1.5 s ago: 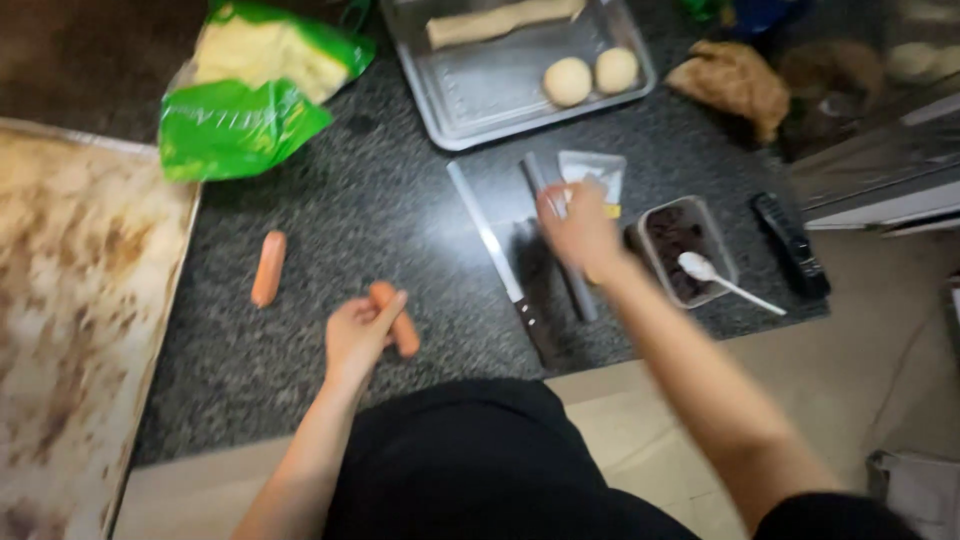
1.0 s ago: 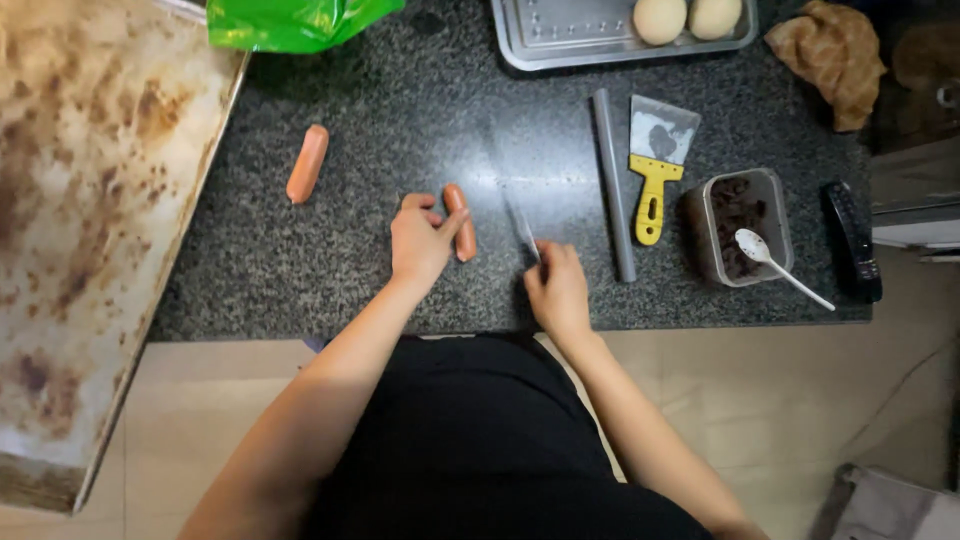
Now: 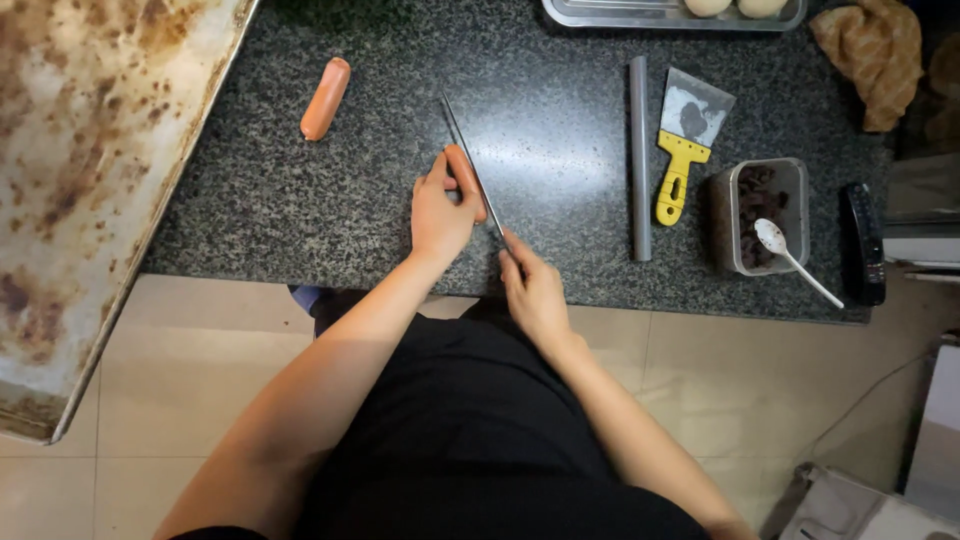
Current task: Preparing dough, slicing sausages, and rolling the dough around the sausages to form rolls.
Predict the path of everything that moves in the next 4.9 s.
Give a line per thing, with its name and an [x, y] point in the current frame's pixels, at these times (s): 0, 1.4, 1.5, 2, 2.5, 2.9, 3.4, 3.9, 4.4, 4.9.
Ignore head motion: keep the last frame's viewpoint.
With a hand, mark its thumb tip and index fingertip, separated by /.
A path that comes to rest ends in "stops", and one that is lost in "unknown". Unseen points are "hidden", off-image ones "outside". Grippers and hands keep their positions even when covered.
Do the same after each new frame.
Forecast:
right hand: [506, 256]/[504, 230] [521, 292]/[511, 245] [521, 290]/[510, 243] [519, 289]/[508, 240] [515, 285]/[507, 234] [515, 282]/[506, 234] [515, 281]/[505, 231] [516, 283]/[506, 231] [515, 281]/[505, 230] [509, 271]/[502, 220]

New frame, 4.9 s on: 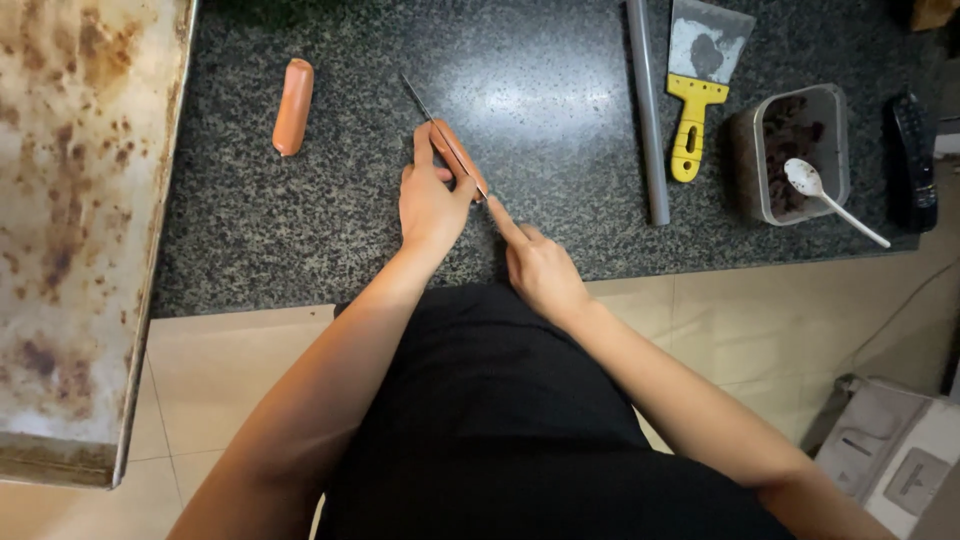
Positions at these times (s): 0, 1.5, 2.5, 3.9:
pink sausage: [459, 160] [454, 161] [504, 190] [512, 199]
long knife with dark handle: [470, 174] [469, 178] [516, 212] [623, 153]
left hand: [467, 181]/[426, 124] [466, 178]/[418, 126] [513, 205]/[479, 155] [511, 185]/[494, 165]
right hand: [512, 247]/[496, 195] [522, 269]/[504, 217] [555, 294]/[570, 297] [613, 223]/[605, 252]

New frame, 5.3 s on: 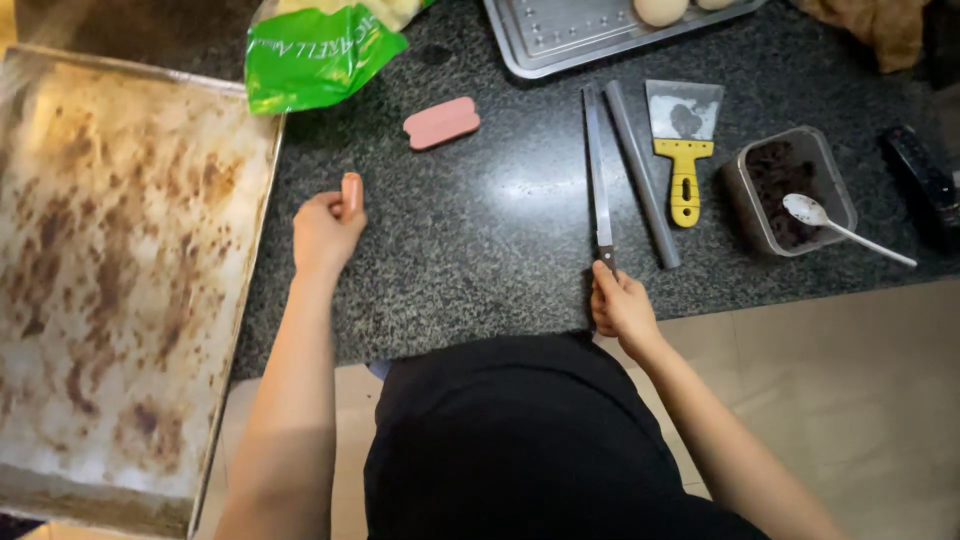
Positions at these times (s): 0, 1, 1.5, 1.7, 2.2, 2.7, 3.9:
pink sausage: [351, 197] [506, 233] stops
long knife with dark handle: [600, 210] [529, 257] [528, 266] [530, 268] [529, 266] [527, 260] [521, 249]
left hand: [359, 203]/[343, 198] [503, 231]/[479, 211] [503, 227]/[482, 202] [504, 229]/[482, 203] [506, 231]/[482, 203] [510, 232]/[484, 203] [514, 240]/[487, 210]
right hand: [599, 264]/[600, 287] [562, 322]/[557, 289] [569, 336]/[560, 300] [573, 341]/[561, 303] [575, 342]/[561, 298] [571, 335]/[559, 294] [559, 317]/[548, 283]

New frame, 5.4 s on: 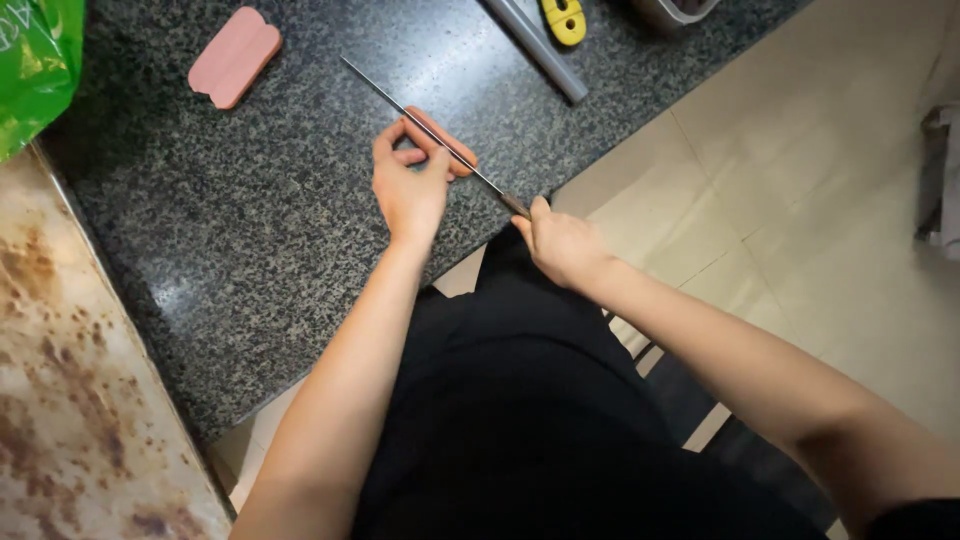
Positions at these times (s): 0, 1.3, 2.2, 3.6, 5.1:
pink sausage: [441, 141] [371, 125] [166, 145] [169, 127] [169, 127]
long knife with dark handle: [454, 156] [474, 79] [424, 42] [428, 35] [414, 28]
piece of pale dough: hidden outside outside outside [375, 192]
left hand: [440, 146]/[402, 124] [358, 141]/[363, 143] [267, 147]/[186, 117] [352, 94]/[328, 61] [435, 175]/[390, 140]
right hand: [517, 220]/[543, 222] [541, 136]/[559, 158] [501, 112]/[508, 65] outside [479, 123]/[472, 77]

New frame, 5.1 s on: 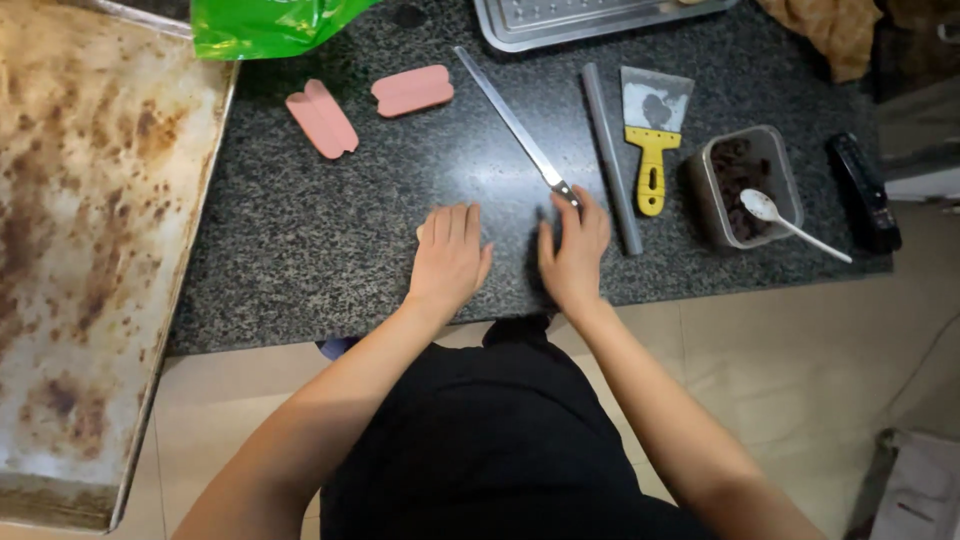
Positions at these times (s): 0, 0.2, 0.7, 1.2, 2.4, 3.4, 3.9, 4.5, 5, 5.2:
long knife with dark handle: [530, 145] [530, 149] [569, 143] [556, 134] [556, 110] stops
gray rolling pin: [610, 159] [610, 159] [610, 159] [610, 159] [628, 150] [578, 135] [471, 111] [600, 131] [621, 156] [632, 142]
left hand: [489, 249]/[472, 207] [491, 232]/[469, 214] [486, 227]/[456, 202] [485, 232]/[455, 215] [496, 233]/[463, 212] [518, 234]/[493, 165] [455, 216]/[445, 162] [488, 211]/[472, 160] [536, 232]/[511, 163] [518, 216]/[487, 153]
right hand: [541, 229]/[553, 196] [564, 221]/[563, 198] [586, 209]/[586, 187] [562, 182]/[567, 164] [622, 227]/[646, 190] [563, 236]/[576, 209] [464, 213]/[466, 184] [546, 202]/[549, 194] [570, 223]/[570, 219] [573, 222]/[574, 218]

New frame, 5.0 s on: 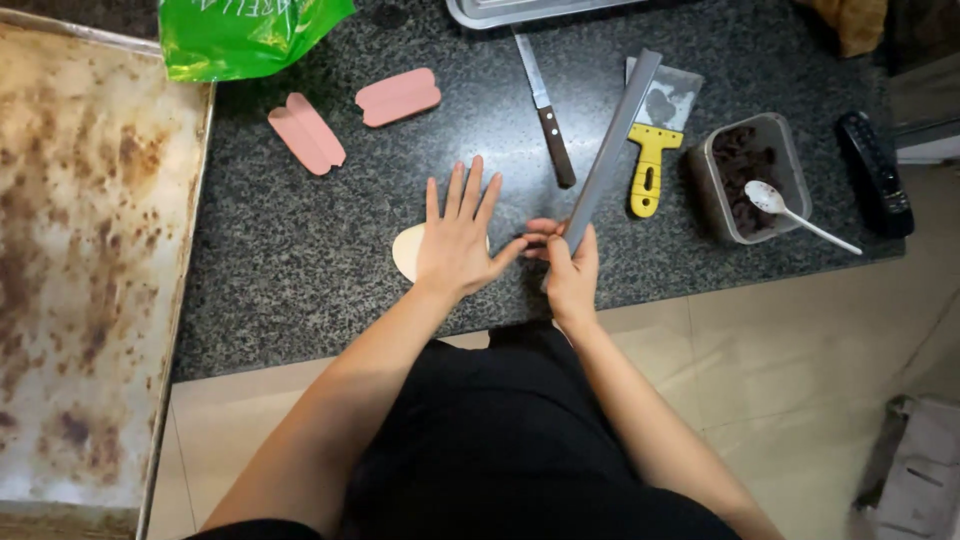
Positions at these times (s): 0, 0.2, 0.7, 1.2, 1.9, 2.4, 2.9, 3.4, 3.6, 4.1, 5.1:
gray rolling pin: [605, 165] [615, 150] [556, 157] [436, 241] [437, 244] [439, 253] [438, 248] [434, 229] [433, 222] [432, 204] [437, 214]
piece of pale dough: [438, 251] [436, 246] [448, 255] [437, 259] [441, 260] [445, 272] [444, 270] [441, 258] [440, 255] [439, 249] [445, 256]
left hand: [522, 244]/[494, 174] [503, 229]/[468, 165] [464, 225]/[437, 163] [388, 235]/[355, 185] [386, 237]/[365, 186] [387, 248]/[374, 194] [388, 242]/[390, 189] [388, 220]/[386, 161] [388, 210]/[376, 145] [383, 189]/[358, 122] [391, 196]/[369, 133]
right hand: [556, 233]/[557, 229] [560, 232]/[561, 227] [545, 240]/[548, 236] [478, 251]/[467, 226] [489, 215]/[479, 169] [488, 216]/[476, 163] [482, 202]/[473, 151] [460, 178]/[469, 119] [456, 168]/[470, 102] [452, 143]/[462, 100] [461, 161]/[476, 107]

